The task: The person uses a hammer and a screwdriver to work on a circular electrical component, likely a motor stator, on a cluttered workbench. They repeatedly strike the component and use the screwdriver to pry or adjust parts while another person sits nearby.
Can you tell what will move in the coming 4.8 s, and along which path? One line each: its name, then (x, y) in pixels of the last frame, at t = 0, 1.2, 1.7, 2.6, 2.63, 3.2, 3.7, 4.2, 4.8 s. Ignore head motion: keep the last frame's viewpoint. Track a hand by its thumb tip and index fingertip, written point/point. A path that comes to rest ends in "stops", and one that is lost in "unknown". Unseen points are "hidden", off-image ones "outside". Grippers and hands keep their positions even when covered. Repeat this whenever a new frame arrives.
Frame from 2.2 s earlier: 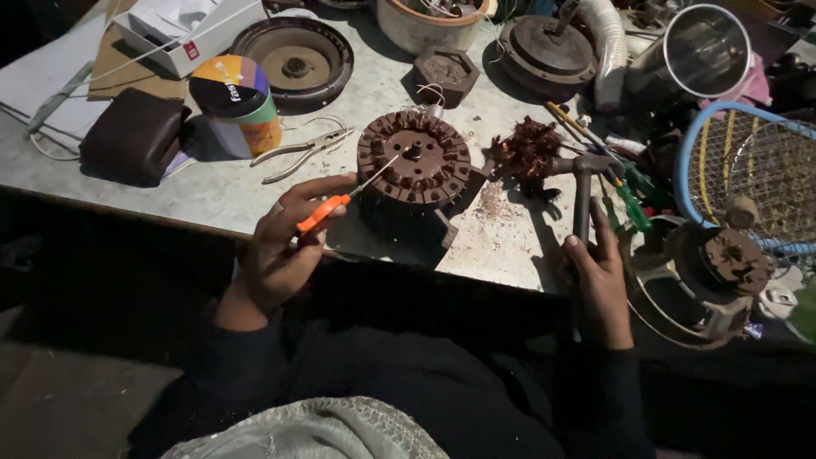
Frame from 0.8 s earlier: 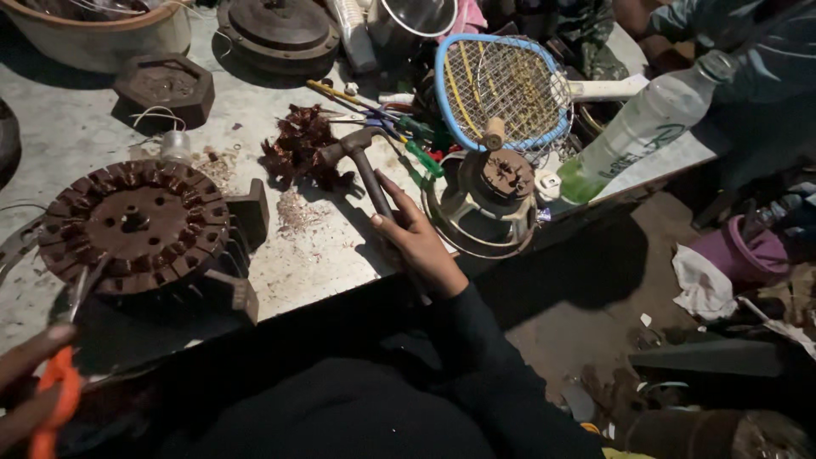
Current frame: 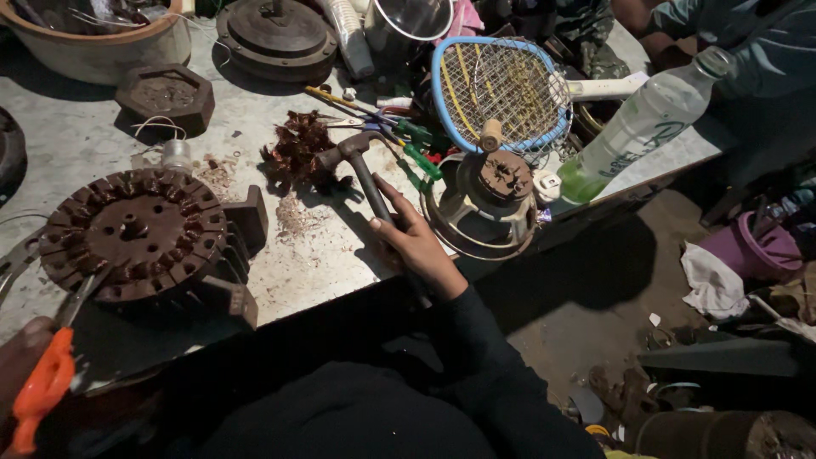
orange-handled scissors: (63, 337) (63, 337) (73, 339) (70, 340) (72, 339) (47, 325) (47, 345) (24, 352) (35, 328)
claw hammer: (376, 201) (374, 202) (376, 203) (379, 202) (379, 202) (379, 202) (374, 201) (375, 205) (342, 203)
left hand: (88, 323)/(90, 311) (75, 371)/(75, 312) (32, 415)/(37, 345) (93, 351)/(69, 323) (98, 349)/(74, 323) (28, 350)/(2, 324) (1, 356)/outside outside/(3, 365) outside/(11, 334)
right hand: (372, 226)/(376, 181) (370, 226)/(373, 181) (370, 229)/(375, 184) (378, 228)/(379, 182) (379, 229)/(380, 182) (377, 227)/(379, 182) (374, 227)/(376, 182) (374, 229)/(378, 184) (346, 236)/(345, 184)

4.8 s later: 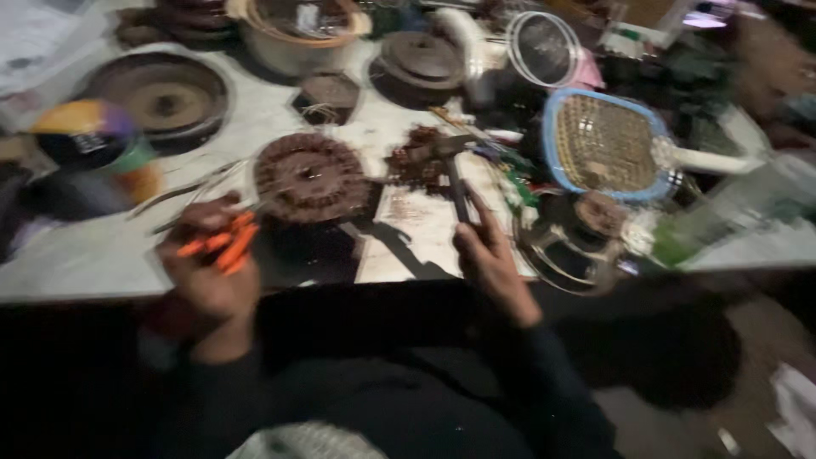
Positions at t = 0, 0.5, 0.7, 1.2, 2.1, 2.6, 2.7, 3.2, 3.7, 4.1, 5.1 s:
orange-handled scissors: (238, 229) (248, 224) (249, 227) (251, 230) (235, 249) (255, 233) (247, 236) (204, 236) (201, 262) (260, 258) (283, 250)
claw hammer: (460, 204) (352, 192) (396, 158) (427, 135) (373, 165) (405, 214) (410, 216) (469, 195) (478, 200) (473, 202) (469, 203)
left hand: (163, 252)/(222, 229) (196, 234)/(242, 218) (197, 235)/(241, 221) (184, 247)/(241, 220) (174, 286)/(241, 223) (201, 248)/(219, 230) (195, 243)/(213, 233) (182, 246)/(179, 230) (164, 270)/(171, 262) (263, 291)/(255, 277) (285, 286)/(305, 276)
right hand: (458, 231)/(466, 189) (394, 231)/(382, 162) (408, 216)/(402, 142) (413, 200)/(411, 132) (393, 207)/(380, 144) (410, 250)/(409, 197) (413, 253)/(416, 201) (463, 222)/(482, 183) (472, 224)/(489, 189) (471, 229)/(486, 193) (466, 230)/(480, 194)

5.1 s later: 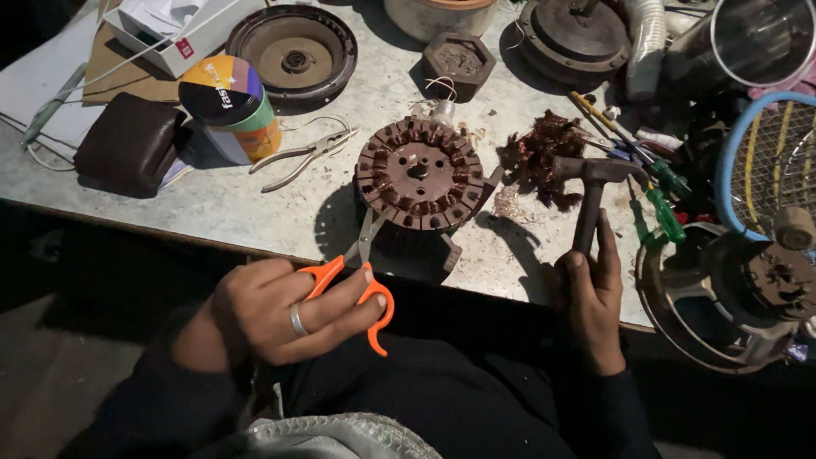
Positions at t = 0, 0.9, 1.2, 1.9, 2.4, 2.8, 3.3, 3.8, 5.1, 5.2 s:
orange-handled scissors: (358, 261) (346, 255) (336, 267) (365, 262) (367, 258) (363, 253) (359, 247) (344, 243) (318, 225) (316, 225)
left hand: (354, 299)/(375, 299) (328, 299)/(356, 296) (327, 322)/(337, 311) (360, 295)/(371, 305) (355, 287)/(372, 294) (357, 282)/(366, 280) (342, 280)/(344, 277) (324, 276)/(343, 259) (298, 234)/(321, 220) (296, 224)/(322, 217)
right hand: (574, 255)/(605, 214) (568, 260)/(595, 220) (570, 255)/(594, 217) (576, 258)/(605, 214) (574, 261)/(602, 218) (572, 262)/(599, 220) (570, 259)/(596, 221) (576, 266)/(603, 222) (561, 258)/(586, 216) (561, 259)/(586, 215)

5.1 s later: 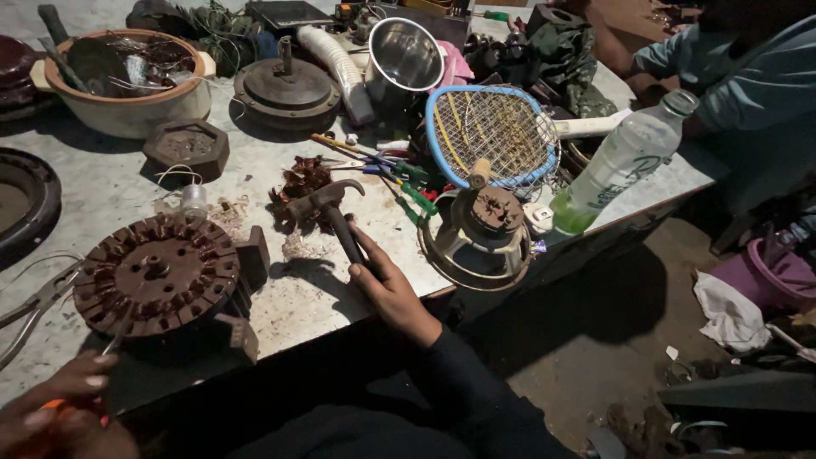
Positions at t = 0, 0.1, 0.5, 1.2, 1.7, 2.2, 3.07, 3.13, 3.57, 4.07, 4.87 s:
orange-handled scissors: (96, 376) (96, 377) (94, 384) (112, 376) (123, 372) (127, 390) (93, 388) (89, 383) (71, 378) (63, 369) (85, 369)
left hand: (69, 402)/(97, 368) (65, 391)/(102, 363) (57, 412)/(49, 400) (108, 418)/(83, 380) (149, 408)/(136, 386) (141, 399)/(140, 368) (114, 376)/(125, 353) (102, 380)/(116, 357) (86, 377)/(97, 354) (23, 386)/(35, 373) (86, 386)/(80, 357)

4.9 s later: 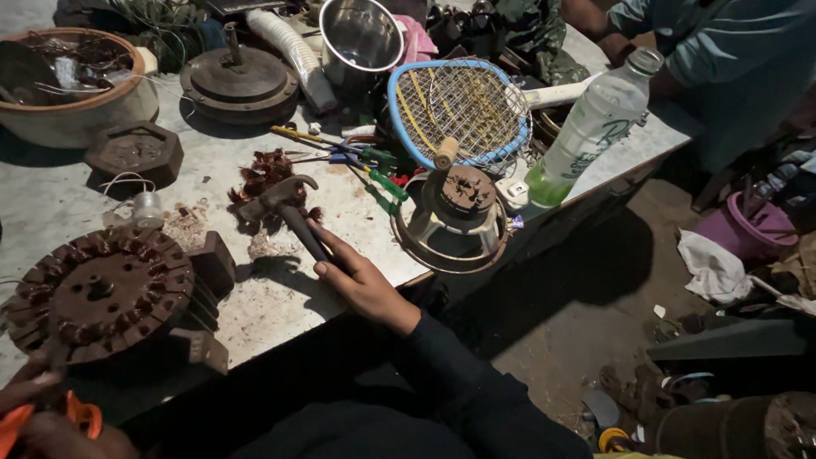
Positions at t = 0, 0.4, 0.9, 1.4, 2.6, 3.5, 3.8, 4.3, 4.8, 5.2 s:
orange-handled scissors: (54, 393) (58, 401) (49, 404) (60, 397) (37, 411) (45, 412) (37, 421) (32, 422) (22, 421) outside
claw hammer: (306, 236) (308, 237) (308, 238) (308, 235) (232, 274) (188, 242) (165, 262) (223, 198) (301, 217) (379, 228)
left hand: (57, 410)/(48, 381) (31, 414)/(23, 377) (25, 422)/(9, 379) (37, 450)/(8, 410) outside/(38, 410) outside/(47, 406) outside/(38, 403) outside/(44, 401) outside outside
right hand: (318, 268)/(312, 224) (319, 270)/(312, 226) (318, 271)/(311, 226) (319, 269)/(313, 224) (259, 316)/(221, 257) (214, 304)/(141, 257) (217, 314)/(148, 256) (245, 278)/(197, 207) (312, 262)/(299, 199) (391, 268)/(373, 219)

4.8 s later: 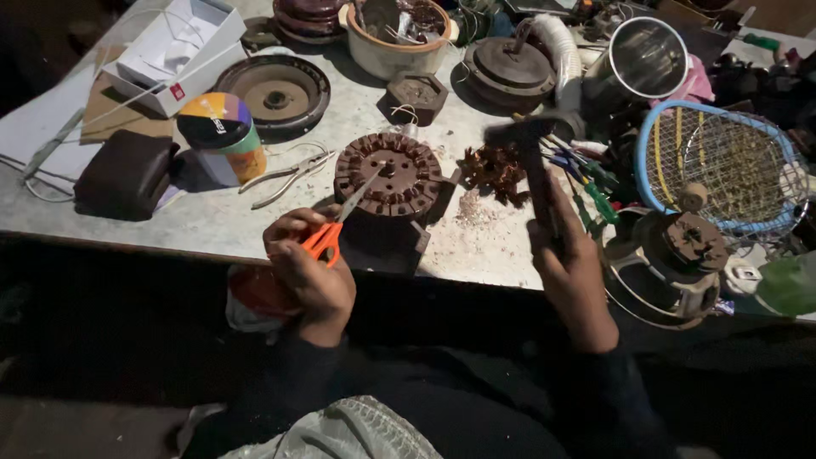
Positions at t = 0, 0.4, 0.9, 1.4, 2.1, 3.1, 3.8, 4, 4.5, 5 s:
orange-handled scissors: (333, 229) (284, 213) (312, 222) hidden hidden hidden (371, 244) (371, 244) (371, 244) hidden
claw hammer: (541, 191) (583, 238) (586, 224) (579, 246) stops
round motor stator with shaft: (388, 175) (388, 175) (388, 175) (388, 175) (385, 178) (388, 208) (407, 168) (396, 177) (394, 183) (374, 182)
left hand: (286, 250)/(302, 225) (236, 238)/(232, 214) (294, 232)/(297, 210) (322, 271)/(311, 207) (368, 236)/(365, 126) (365, 215)/(357, 153) (337, 175)/(345, 124) (320, 149)/(338, 104) (347, 183)/(372, 142) (367, 240)/(336, 136)
right hand: (531, 231)/(551, 175) (574, 279)/(584, 227) (580, 252)/(573, 214) (533, 243)/(542, 209) (525, 259)/(530, 215) (456, 271)/(472, 209) (452, 120)/(450, 98) (399, 132)/(408, 110) (395, 145)/(405, 128) (405, 225)/(435, 137)

